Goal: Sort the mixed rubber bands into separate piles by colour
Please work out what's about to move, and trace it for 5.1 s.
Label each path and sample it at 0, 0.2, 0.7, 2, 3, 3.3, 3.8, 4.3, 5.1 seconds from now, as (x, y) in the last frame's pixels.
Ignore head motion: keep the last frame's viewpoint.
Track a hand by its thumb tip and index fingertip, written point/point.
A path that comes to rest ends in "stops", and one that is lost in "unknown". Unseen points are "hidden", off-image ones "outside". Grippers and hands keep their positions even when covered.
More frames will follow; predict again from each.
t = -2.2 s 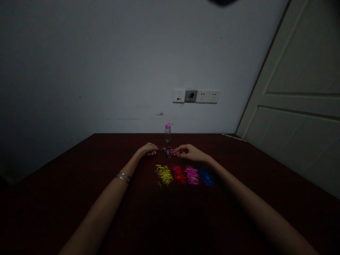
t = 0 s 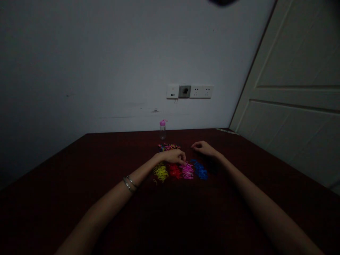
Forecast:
pink rubber band: hidden hidden (184, 146) (184, 159) hidden hidden hidden hidden hidden
yellow rubber band: hidden hidden hidden (179, 148) hidden hidden (170, 143) (153, 164) hidden
left hand: (186, 166)/(185, 164) (183, 154)/(182, 155) (154, 137)/(155, 141) (153, 139)/(154, 143) (178, 149)/(178, 148) (178, 147)/(178, 148) (167, 145)/(168, 145) (152, 163)/(154, 163) (149, 137)/(149, 138)
right hand: (195, 149)/(191, 149) (195, 149)/(191, 148) (186, 149)/(184, 146) (189, 160)/(184, 158) (210, 143)/(208, 144) (209, 144)/(207, 145) (209, 145)/(207, 146) (209, 145)/(207, 146) (205, 147)/(202, 145)

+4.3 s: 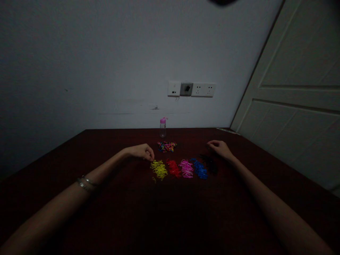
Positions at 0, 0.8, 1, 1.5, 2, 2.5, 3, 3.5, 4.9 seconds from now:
yellow rubber band: hidden hidden hidden hidden (169, 146) (173, 143) (152, 161) hidden hidden
left hand: (151, 161)/(153, 161) (148, 135)/(149, 136) (148, 135)/(149, 136) (149, 135)/(150, 137) (149, 135)/(150, 137) (149, 136)/(151, 137) (155, 138)/(155, 139) (158, 150)/(159, 150) (164, 138)/(165, 138)
right hand: (209, 144)/(207, 145) (205, 146)/(202, 144) (197, 143)/(193, 142) (174, 151)/(170, 148) (175, 150)/(170, 146) (180, 146)/(173, 143) (162, 165)/(153, 163) (191, 138)/(188, 136) (190, 139)/(188, 139)

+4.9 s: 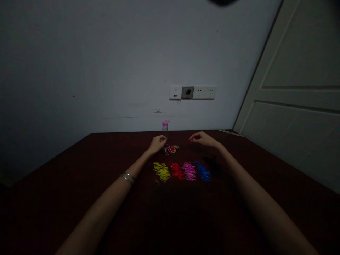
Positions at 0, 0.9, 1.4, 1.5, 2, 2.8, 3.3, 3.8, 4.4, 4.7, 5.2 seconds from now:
pink rubber band: hidden hidden (180, 137) (179, 137) (176, 140) (184, 153) (187, 161) hidden hidden hidden hidden
red rubber band: hidden hidden (177, 140) (177, 139) (175, 143) (176, 158) (175, 161) (173, 161) hidden hidden hidden
left hand: (167, 140)/(167, 141) (155, 140)/(156, 141) (154, 140)/(155, 141) (158, 139)/(158, 141) (176, 143)/(177, 148) (176, 160)/(173, 161) (173, 161)/(176, 163) (170, 160)/(173, 162) (162, 152)/(162, 151) (164, 155)/(162, 154) (163, 151)/(164, 152)
right hand: (193, 141)/(190, 141) (177, 151)/(172, 148) (183, 138)/(179, 134) (182, 138)/(178, 134) (180, 141)/(175, 136) (190, 152)/(184, 152) (192, 160)/(186, 161) (192, 158)/(185, 159) (206, 141)/(203, 141) (210, 144)/(209, 144) (213, 144)/(211, 144)

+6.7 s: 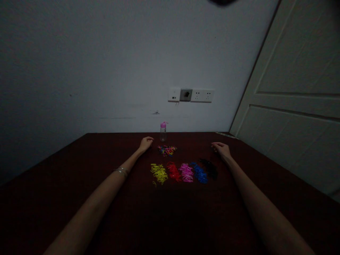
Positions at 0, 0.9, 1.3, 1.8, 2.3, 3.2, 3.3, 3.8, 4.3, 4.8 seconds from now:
black rubber band: hidden hidden hidden hidden hidden hidden hidden (158, 153) (160, 155) (191, 156)
left hand: (152, 142)/(154, 141) (150, 142)/(153, 140) (150, 139)/(151, 138) (149, 132)/(150, 131) (152, 131)/(154, 130) (162, 154)/(160, 152) (161, 154)/(160, 151) (156, 153)/(157, 154) (158, 155)/(160, 156) (189, 157)/(191, 157)
right hand: (212, 144)/(212, 144) (178, 156)/(176, 155) (174, 158)/(172, 156) (174, 157)/(171, 156) (175, 155)/(170, 153) (194, 150)/(187, 150) (192, 150)/(186, 150) (190, 151)/(185, 151) (189, 152)/(184, 152) (199, 142)/(196, 141)

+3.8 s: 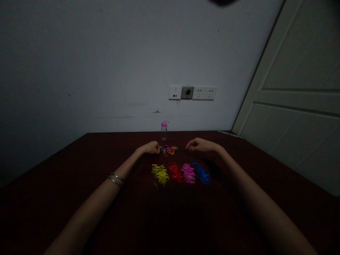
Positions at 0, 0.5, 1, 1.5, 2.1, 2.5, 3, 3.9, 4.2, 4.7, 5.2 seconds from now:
black rubber band: (159, 152) (162, 155) (193, 156) (208, 159) hidden hidden hidden hidden hidden hidden hidden
yellow rubber band: hidden hidden hidden hidden hidden (175, 148) (177, 148) (167, 163) (163, 168) hidden hidden
left hand: (157, 153)/(158, 154) (159, 154)/(161, 156) (191, 156)/(193, 157) (205, 159)/(208, 159) (158, 140)/(159, 141) (158, 141)/(159, 141) (157, 143)/(160, 142) (157, 144)/(160, 142) (160, 145)/(162, 144) (162, 150)/(162, 150) (162, 150)/(162, 151)
right hand: (192, 151)/(187, 151) (191, 152)/(186, 152) (202, 141)/(198, 141) (210, 137)/(207, 138) (197, 145)/(193, 145) (178, 151)/(175, 149) (181, 150)/(177, 150) (170, 162)/(163, 162) (169, 170)/(161, 170) (187, 145)/(182, 143) (195, 142)/(191, 141)

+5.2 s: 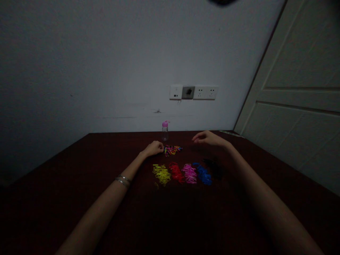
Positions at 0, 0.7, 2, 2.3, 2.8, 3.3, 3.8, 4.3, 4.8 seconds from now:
pink rubber band: hidden hidden (161, 147) (161, 147) (176, 142) (181, 145) (181, 151) (181, 150) (189, 147)
left hand: (163, 151)/(163, 151) (162, 150)/(163, 151) (160, 150)/(161, 151) (161, 149)/(161, 150) (175, 142)/(175, 143) (180, 146)/(181, 146) (163, 147)/(163, 147) (160, 152)/(161, 150) (159, 151)/(160, 152)
right hand: (197, 142)/(193, 141) (200, 145)/(196, 145) (199, 147)/(196, 147) (199, 147)/(196, 147) (184, 145)/(182, 145) (185, 146)/(183, 147) (185, 154)/(182, 156) (186, 154)/(180, 154) (192, 149)/(188, 150)

